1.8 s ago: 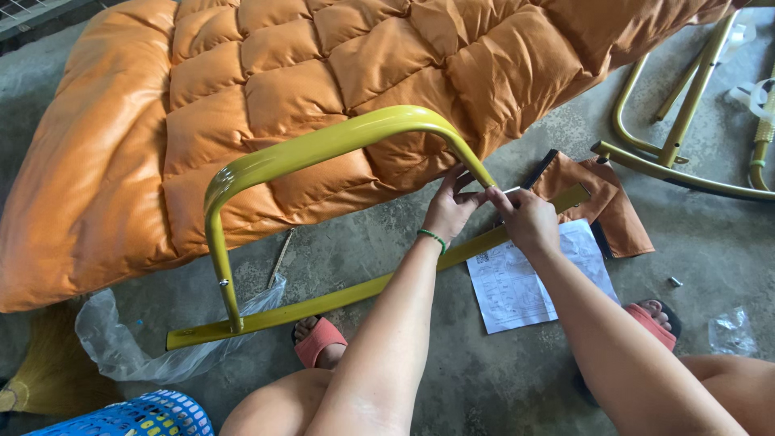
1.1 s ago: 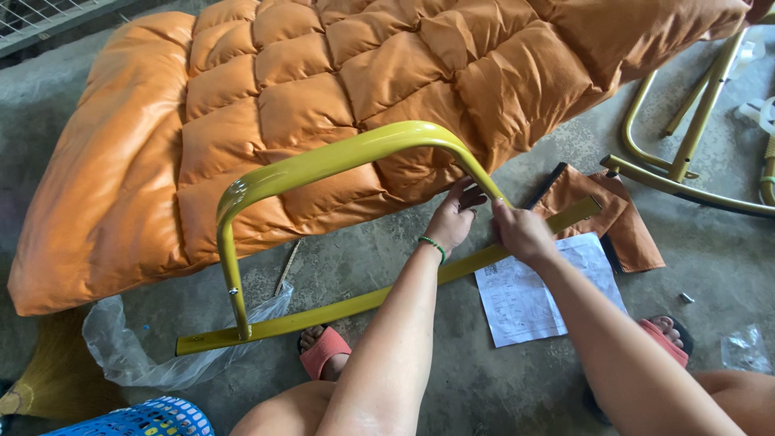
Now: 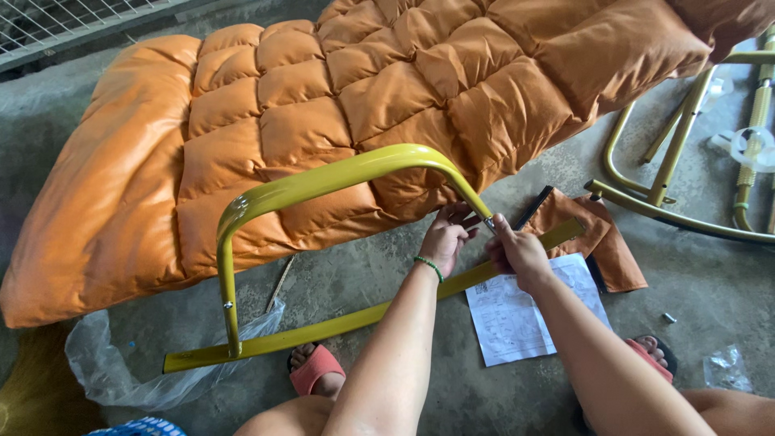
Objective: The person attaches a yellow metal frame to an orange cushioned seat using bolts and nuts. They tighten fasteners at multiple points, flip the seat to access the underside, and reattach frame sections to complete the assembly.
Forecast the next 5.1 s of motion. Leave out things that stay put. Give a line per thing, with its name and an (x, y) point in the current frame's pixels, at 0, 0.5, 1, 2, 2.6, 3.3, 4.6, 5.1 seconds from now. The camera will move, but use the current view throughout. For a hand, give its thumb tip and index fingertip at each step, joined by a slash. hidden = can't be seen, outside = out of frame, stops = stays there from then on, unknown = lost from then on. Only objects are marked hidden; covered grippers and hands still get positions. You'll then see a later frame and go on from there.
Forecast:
orange cushioned seat: (339, 127) (337, 125) (343, 124) (372, 127) (387, 113) (382, 129) (365, 85) (382, 83)
yellow metal rocker side frame: (345, 171) (345, 172) (345, 179) (330, 190) (326, 169) (321, 187) (313, 177) (309, 176)
left hand: (465, 232)/(467, 204) (423, 186)/(431, 184) (429, 192)/(434, 187) (419, 201)/(425, 193) (472, 234)/(471, 224) (340, 163)/(348, 172) (327, 150)/(327, 151) (312, 153)/(311, 154)
right hand: (499, 219)/(492, 243) (493, 229)/(509, 237) (492, 225)/(473, 244) (468, 245)/(458, 261) (509, 275)/(498, 267) (517, 213)/(513, 212) (591, 93)/(610, 95) (586, 123)/(587, 125)

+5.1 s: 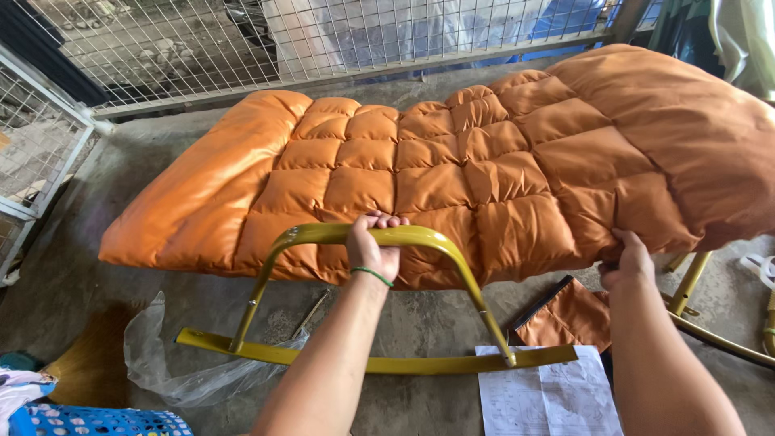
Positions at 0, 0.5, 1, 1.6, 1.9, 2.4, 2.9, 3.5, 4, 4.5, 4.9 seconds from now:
orange cushioned seat: (442, 176) (463, 198) (472, 213) (518, 242) (544, 245) (511, 252) (483, 284) (461, 327) (457, 232) (426, 170) (438, 171)
yellow metal rocker side frame: (369, 235) (334, 210) (318, 232) (314, 246) (322, 229) (250, 237) (183, 264) (120, 319) (154, 370) (199, 277) (227, 221)
left hand: (376, 218)/(375, 219) (340, 197)/(344, 204) (324, 216)/(331, 226) (351, 231)/(327, 256) (408, 285)/(342, 263) (404, 294)/(443, 281) (329, 291)/(370, 276) (246, 314)/(281, 286) (196, 267)/(243, 255) (258, 232)/(199, 249) (323, 236)/(283, 226)
right hand: (618, 231)/(619, 233) (605, 269)/(607, 277) (597, 314)/(594, 313) (583, 342)/(586, 338) (552, 364)/(564, 348) (467, 396)/(465, 346) outside outside (602, 226)/(665, 195) unknown

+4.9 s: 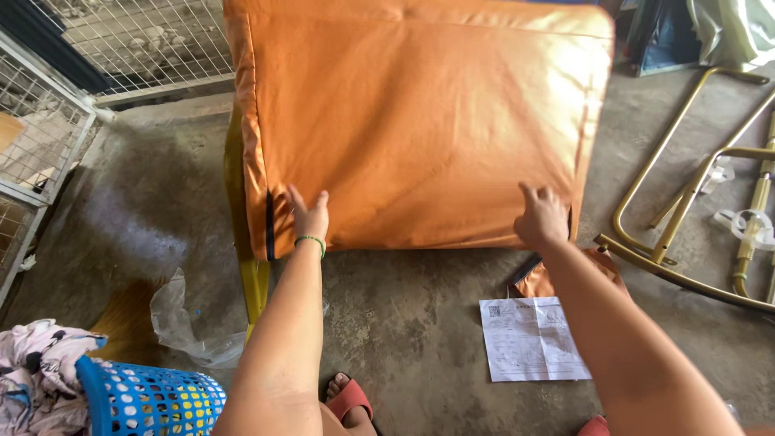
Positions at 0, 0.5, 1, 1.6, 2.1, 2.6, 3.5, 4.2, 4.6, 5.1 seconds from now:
orange cushioned seat: (418, 127) (389, 150) (373, 156) (392, 152) (487, 151) (522, 132) (420, 155) (417, 156) (405, 147) (406, 141)
yellow metal rocker side frame: (237, 182) (227, 138) (235, 127) (250, 94) (294, 60) (324, 24) outside (264, 75) (296, 15) outside
left hand: (321, 194)/(286, 187) (356, 215)/(361, 226) (355, 222)/(364, 212) (348, 202)/(355, 198) (393, 180)/(411, 179) (400, 163)/(407, 162) (287, 303)/(305, 272) (294, 285)/(306, 270) (309, 282)/(324, 277) (371, 244)/(387, 250)
right hand: (527, 217)/(526, 181) (558, 224)/(561, 219) (552, 191)/(559, 203) (572, 205)/(565, 218) (684, 266)/(675, 278) (658, 295)/(642, 300) (289, 299)/(298, 297) (361, 312)/(374, 297) (430, 282)/(434, 273) (461, 327)/(460, 293)

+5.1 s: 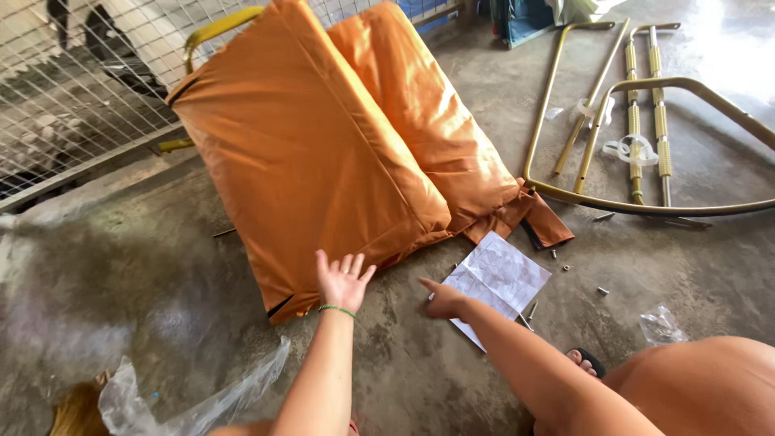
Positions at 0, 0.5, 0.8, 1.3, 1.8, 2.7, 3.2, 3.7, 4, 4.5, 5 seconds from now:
yellow metal rocker side frame: (666, 151) (666, 151) (666, 151) (666, 151) (666, 151) (609, 178) (619, 176) (665, 148) (674, 143) (460, 199) (472, 232)
white instruction sheet: (496, 285) (496, 285) (496, 285) (479, 293) (490, 308) (502, 311) (512, 296) stops
small orange fabric pouch: (523, 218) (523, 218) (523, 218) (523, 218) (523, 225) (577, 242) stops
left hand: (317, 254)/(339, 258) (428, 262)/(432, 265) (442, 259)/(444, 263) (450, 281)/(437, 271) (465, 280)/(456, 273) (462, 258)/(456, 259) (487, 230)/(480, 232) (470, 225)/(465, 224) (399, 256)/(393, 252) (282, 297)/(247, 305) (354, 294)/(317, 275)
right hand: (430, 310)/(422, 279) (485, 298)/(484, 286) (490, 291)/(493, 282) (511, 230)/(514, 232) (525, 240)/(519, 244) (550, 197)/(567, 193) (536, 218)/(543, 230) (515, 214)/(522, 215) (514, 137)/(512, 150) (424, 177)/(422, 172) (341, 222)/(347, 219)

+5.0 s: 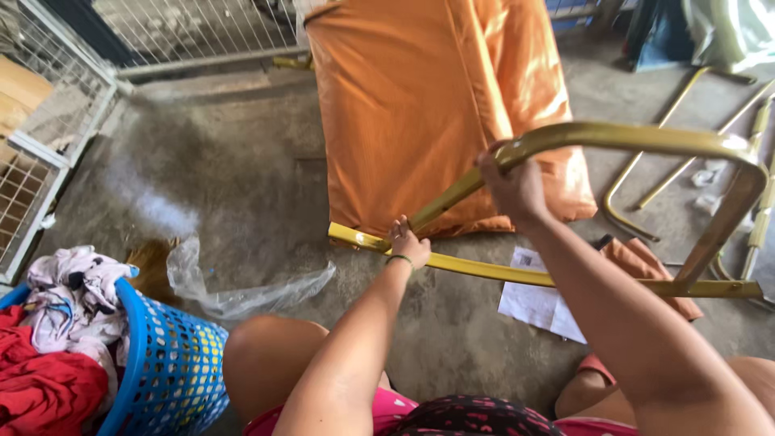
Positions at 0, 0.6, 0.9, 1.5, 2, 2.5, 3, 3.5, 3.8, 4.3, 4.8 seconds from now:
yellow metal rocker side frame: (575, 200) (557, 101) (511, 154) (495, 102) (490, 108) (462, 173) (461, 168) (459, 164) (463, 163) (477, 172) (467, 135)
left hand: (427, 239)/(399, 214) (471, 193)/(491, 189) outside (397, 44)/(415, 23) (366, 73)/(397, 70) (387, 160)/(405, 162) (400, 166)/(422, 169) (402, 166)/(415, 168) (404, 164)/(420, 168) (407, 169)/(422, 171) (404, 112)/(411, 108)
right hand: (480, 153)/(482, 154) (481, 221)/(475, 211) (531, 266)/(518, 259) (612, 155)/(607, 131) (604, 139)/(605, 124) (548, 191)/(544, 175) (548, 173)/(544, 156) (510, 155)/(506, 149) (513, 156)/(511, 149) (532, 170)/(526, 158) (536, 122)/(521, 101)

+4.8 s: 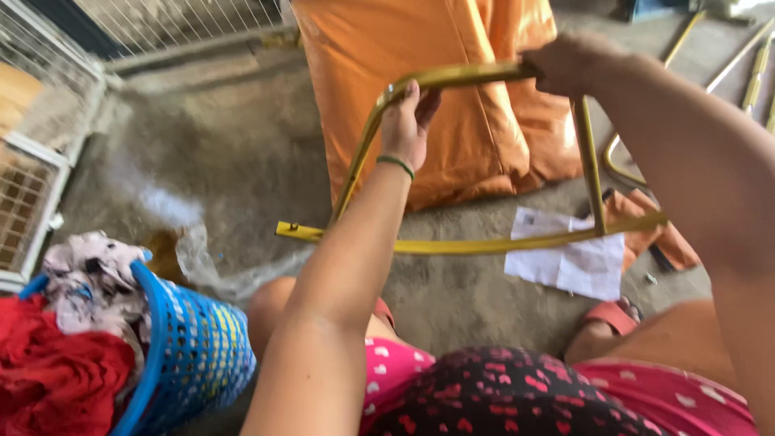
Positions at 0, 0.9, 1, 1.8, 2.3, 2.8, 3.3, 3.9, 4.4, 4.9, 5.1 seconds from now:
orange cushioned seat: (442, 97) (442, 97) (442, 97) (442, 97) (442, 97) (442, 97) (419, 81) (406, 92) (408, 90) (377, 87) (352, 88)
yellow metal rocker side frame: (472, 103) (530, 69) (539, 83) (510, 128) (480, 134) (481, 146) (480, 161) (462, 152) (469, 160) (454, 107) (449, 101)
left hand: (412, 84)/(418, 81) (541, 40)/(548, 19) (524, 112)/(528, 89) (423, 173)/(423, 163) (412, 181)/(413, 164) (390, 184)/(394, 184) (419, 185)/(425, 215) (369, 195)/(382, 194) (341, 177)/(347, 169) (314, 191)/(314, 185) (303, 201)/(305, 198)
right hand: (539, 86)/(523, 67) outside/(574, 9) outside (488, 119)/(492, 128) (463, 122)/(462, 125) (462, 132)/(457, 124) (475, 162)/(471, 156) (467, 148)/(460, 140) (462, 163)/(456, 155) (419, 110)/(415, 103) (415, 107)/(411, 100)

